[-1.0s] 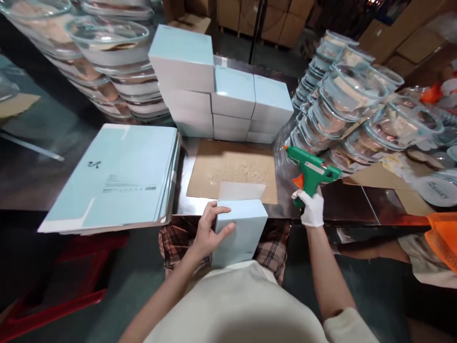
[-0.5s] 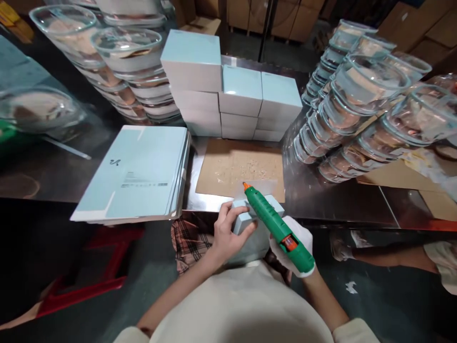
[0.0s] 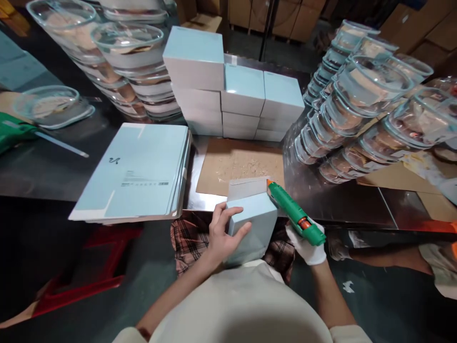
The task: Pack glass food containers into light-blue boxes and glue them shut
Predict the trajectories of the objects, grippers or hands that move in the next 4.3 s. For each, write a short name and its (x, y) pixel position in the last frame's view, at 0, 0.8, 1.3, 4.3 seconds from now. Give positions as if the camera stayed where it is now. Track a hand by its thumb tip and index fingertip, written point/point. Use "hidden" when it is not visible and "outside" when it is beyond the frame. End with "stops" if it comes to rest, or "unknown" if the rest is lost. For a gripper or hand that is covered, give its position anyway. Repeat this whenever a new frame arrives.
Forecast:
green hot glue gun: (285, 208) (293, 183) stops
light-blue cardboard box: (250, 225) (254, 227) (248, 239) (263, 195)
lidded glass food container: (424, 118) (424, 118) (424, 118) (260, 198)
left hand: (246, 222)/(241, 211) (245, 229)/(238, 216) (238, 226)/(233, 220) (233, 227)/(232, 197)

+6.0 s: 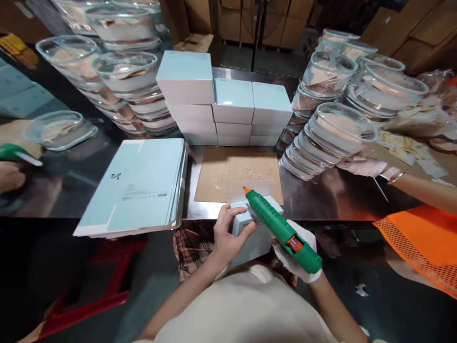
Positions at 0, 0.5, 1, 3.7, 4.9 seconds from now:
green hot glue gun: (281, 230) (299, 210) (283, 189) (287, 189) (287, 189)
light-blue cardboard box: (253, 231) (248, 225) (246, 230) (233, 80) (233, 80)
light-blue cardboard box: (136, 186) (136, 186) (136, 186) (114, 186) (250, 225)
left hand: (251, 221)/(245, 214) (242, 222)/(235, 214) (238, 227)/(228, 216) (104, 182)/(69, 176) (240, 249)/(228, 222)
right hand: (271, 240)/(278, 240) (286, 226)/(291, 224) (285, 191)/(287, 196) (253, 207)/(248, 196) (272, 237)/(273, 202)

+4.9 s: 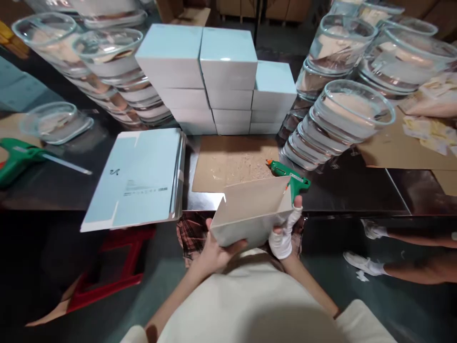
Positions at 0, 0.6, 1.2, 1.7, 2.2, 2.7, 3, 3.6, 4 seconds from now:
green hot glue gun: (291, 177) (291, 177) (322, 179) (269, 221) (295, 184) (284, 175) stops
light-blue cardboard box: (251, 215) (243, 226) (241, 220) (251, 223) (243, 220) (249, 225) (245, 232) (232, 226) (267, 198)
left hand: (241, 239)/(229, 213) (234, 234)/(228, 220) (233, 219)/(227, 208) (248, 216)/(242, 205) (235, 215)/(227, 205) (239, 224)/(232, 212) (231, 221)/(211, 198) (213, 214)/(209, 209) (228, 213)/(200, 197)
right hand: (273, 228)/(275, 192) (295, 196)/(297, 191) (300, 199)/(299, 203) (263, 227)/(270, 231) (284, 194)/(285, 200) (267, 191)/(265, 185) (274, 226)/(261, 203) (274, 232)/(272, 208) (280, 215)/(278, 216)

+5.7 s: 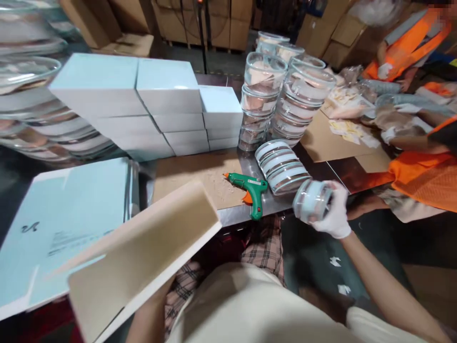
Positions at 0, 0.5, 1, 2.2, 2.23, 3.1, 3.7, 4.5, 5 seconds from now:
green hot glue gun: (250, 188) (250, 188) (250, 188) (258, 176) (258, 176) (248, 206) (237, 178) (237, 185) (237, 185)
light-blue cardboard box: hidden (223, 208) (211, 208) (197, 237) (200, 238) (209, 234) (209, 238) (206, 247) hidden
lidded glass food container: (313, 201) (278, 131) (212, 212) hidden hidden hidden hidden hidden hidden
right hand: (300, 210)/(309, 183) (287, 139)/(310, 79) unknown

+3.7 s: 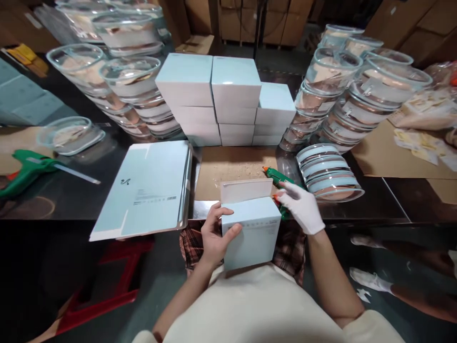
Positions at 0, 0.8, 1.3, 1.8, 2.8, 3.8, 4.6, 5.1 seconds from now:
green hot glue gun: (280, 179) (286, 186) stops
light-blue cardboard box: (250, 230) (249, 237) hidden hidden (283, 83) stops
light-blue cardboard box: (144, 189) (144, 189) (144, 189) (144, 189) (144, 189) hidden (229, 251) (232, 228)
left hand: (238, 224)/(230, 216) (227, 219)/(227, 217) (211, 234)/(180, 187) (193, 237)/(167, 209) (229, 118)/(216, 75) unknown
right hand: (276, 193)/(278, 192) (270, 229)/(258, 207) unknown

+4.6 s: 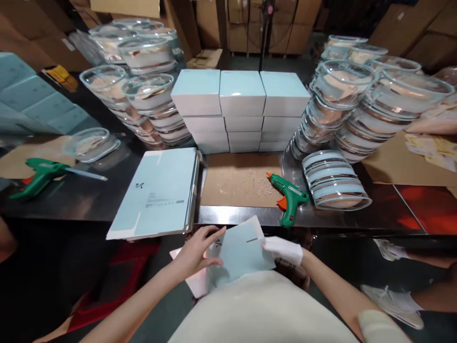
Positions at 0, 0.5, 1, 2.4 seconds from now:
green hot glue gun: (289, 193) (289, 193) (289, 193) (281, 236)
light-blue cardboard box: (232, 255) (234, 233) (255, 235) (258, 237)
left hand: (222, 259)/(226, 228) (223, 250)/(220, 226) (244, 256)/(232, 226) (251, 231)/(247, 219)
right hand: (256, 249)/(249, 253) (279, 255)/(279, 219) (274, 229)/(276, 211) (273, 245)/(275, 246)

